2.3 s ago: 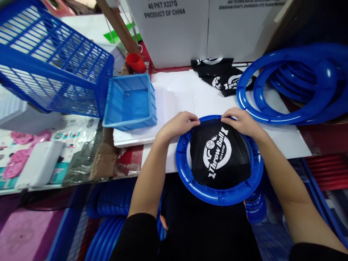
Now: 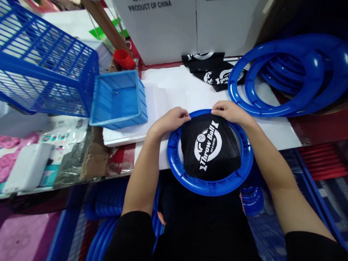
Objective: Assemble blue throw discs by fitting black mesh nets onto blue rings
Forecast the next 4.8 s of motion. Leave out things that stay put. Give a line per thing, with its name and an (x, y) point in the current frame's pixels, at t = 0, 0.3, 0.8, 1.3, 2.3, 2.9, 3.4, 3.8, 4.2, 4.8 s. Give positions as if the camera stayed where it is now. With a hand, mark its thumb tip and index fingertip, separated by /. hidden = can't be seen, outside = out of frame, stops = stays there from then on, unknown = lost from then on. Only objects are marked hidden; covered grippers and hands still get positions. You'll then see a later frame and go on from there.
blue plastic ring: (210, 152) (209, 153) (210, 153) (210, 153) (210, 153) (210, 153) (210, 152) (208, 149) (216, 135) (212, 152)
black Throw Ball mesh net: (209, 146) (209, 147) (210, 147) (210, 147) (209, 146) (209, 146) (209, 146) (206, 143) (214, 131) (210, 146)
left hand: (190, 118)/(188, 122) (197, 118)/(196, 117) (195, 115)/(197, 118) (195, 114)/(196, 117) (198, 113)/(198, 117) (198, 113)/(198, 117) (197, 113)/(198, 116) (196, 117)/(197, 117) (190, 122)/(179, 125) (201, 129)/(200, 125)
right hand: (210, 112)/(212, 115) (210, 112)/(212, 115) (206, 112)/(207, 114) (203, 112)/(205, 115) (204, 112)/(206, 114) (203, 117)/(198, 119) (204, 116)/(198, 117) (216, 106)/(214, 104) (216, 118)/(216, 112) (214, 122)/(215, 122)

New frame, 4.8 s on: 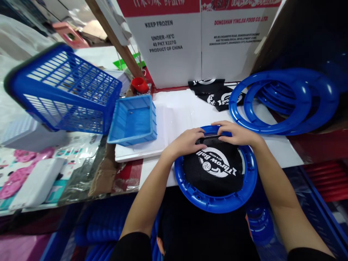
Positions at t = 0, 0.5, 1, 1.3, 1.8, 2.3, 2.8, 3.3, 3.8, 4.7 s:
blue plastic ring: (216, 168) (215, 169) (214, 168) (207, 167) (207, 166) (208, 166) (208, 166) (209, 166) (212, 175) (216, 180)
black Throw Ball mesh net: (214, 162) (213, 161) (211, 161) (206, 160) (204, 159) (205, 159) (206, 159) (207, 160) (209, 168) (212, 172)
left hand: (205, 146)/(204, 142) (202, 135)/(198, 137) (197, 134)/(199, 136) (196, 131)/(198, 134) (195, 129)/(196, 127) (196, 129)/(196, 129) (195, 129)/(196, 130) (204, 142)/(206, 135) (206, 147)/(206, 141) (204, 142)/(203, 141)
right hand: (218, 139)/(218, 139) (219, 131)/(222, 132) (220, 131)/(222, 132) (219, 131)/(220, 133) (218, 132)/(220, 133) (218, 132)/(220, 133) (218, 132)/(221, 132) (212, 137)/(209, 136) (212, 146)/(209, 144) (213, 140)/(215, 139)

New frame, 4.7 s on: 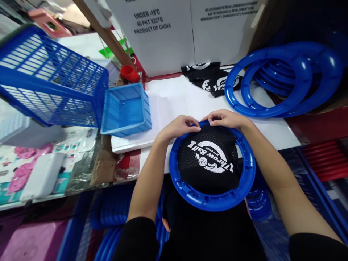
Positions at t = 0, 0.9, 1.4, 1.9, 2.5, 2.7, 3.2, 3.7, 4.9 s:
blue plastic ring: (213, 165) (212, 165) (212, 165) (211, 165) (210, 165) (210, 161) (213, 165) (214, 166) (214, 148)
black Throw Ball mesh net: (209, 158) (209, 158) (208, 158) (208, 158) (207, 158) (207, 154) (212, 158) (212, 158) (211, 144)
left hand: (200, 129)/(199, 129) (197, 126)/(197, 128) (203, 126)/(205, 128) (202, 124)/(204, 127) (203, 130)/(202, 126) (200, 125)/(198, 124) (208, 130)/(212, 124) (207, 132)/(214, 129) (197, 119)/(189, 123)
right hand: (209, 126)/(211, 125) (210, 125)/(211, 126) (205, 128)/(205, 129) (204, 126)/(207, 128) (213, 127)/(218, 126) (217, 128)/(222, 127) (216, 126)/(218, 128) (215, 124)/(219, 127) (216, 125)/(218, 123)

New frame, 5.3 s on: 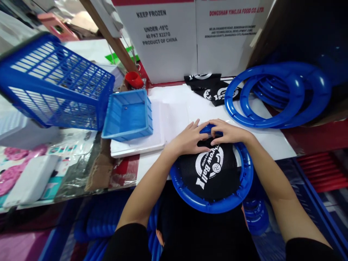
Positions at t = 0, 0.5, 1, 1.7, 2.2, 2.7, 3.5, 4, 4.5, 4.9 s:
blue plastic ring: (212, 167) (212, 168) (211, 167) (211, 167) (212, 171) (212, 173) (218, 175) (218, 175) (222, 177) (223, 177)
black Throw Ball mesh net: (209, 163) (210, 164) (209, 162) (208, 162) (211, 166) (211, 166) (217, 170) (217, 169) (222, 170) (222, 170)
left hand: (209, 151)/(208, 140) (201, 136)/(201, 137) (200, 132)/(199, 134) (202, 144)/(201, 138) (207, 152)/(197, 143) (208, 153)/(197, 143) (212, 157)/(201, 146) (211, 159)/(201, 147) (214, 161)/(208, 147) (214, 161)/(207, 147)
right hand: (211, 145)/(215, 140) (214, 146)/(211, 140) (214, 143)/(220, 139) (220, 140)/(222, 139) (220, 138)/(220, 139) (223, 137)/(223, 138) (225, 135)/(228, 138) (225, 135)/(227, 138) (227, 134)/(230, 138) (226, 133)/(222, 135)

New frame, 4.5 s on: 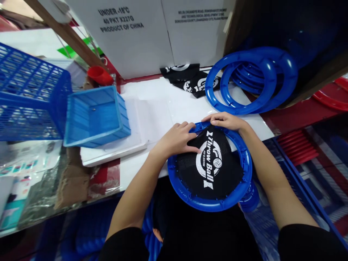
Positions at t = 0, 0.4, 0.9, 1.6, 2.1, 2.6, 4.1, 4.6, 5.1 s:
left hand: (201, 152)/(194, 139) (201, 153)/(193, 140) (200, 154)/(190, 142) (200, 153)/(192, 140) (200, 150)/(194, 137) (199, 145)/(200, 140) (188, 132)/(186, 136) stops
right hand: (210, 124)/(214, 128) (209, 123)/(206, 126) (208, 127)/(208, 130) (208, 127)/(208, 129) (204, 141)/(199, 137) (207, 136)/(204, 140) (205, 125)/(201, 125) (205, 125)/(202, 125) (206, 125)/(204, 125)

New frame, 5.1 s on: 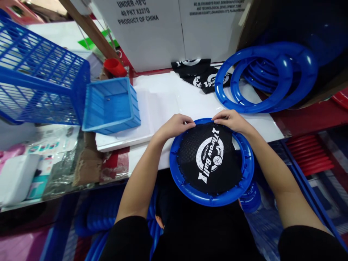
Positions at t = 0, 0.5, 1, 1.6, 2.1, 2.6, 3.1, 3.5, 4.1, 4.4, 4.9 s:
left hand: (195, 125)/(194, 129) (193, 122)/(196, 125) (193, 121)/(194, 125) (199, 120)/(200, 122) (200, 117)/(200, 119) (198, 117)/(197, 120) (198, 117)/(199, 120) (200, 123)/(207, 121) (189, 126)/(189, 128) (189, 124)/(188, 127) (187, 120)/(186, 124)
right hand: (213, 121)/(211, 121) (215, 119)/(210, 121) (203, 123)/(203, 124) (205, 123)/(206, 123) (207, 117)/(209, 119) (207, 115)/(209, 118) (204, 117)/(209, 119) (210, 123)/(205, 124) (196, 122)/(194, 124) stops

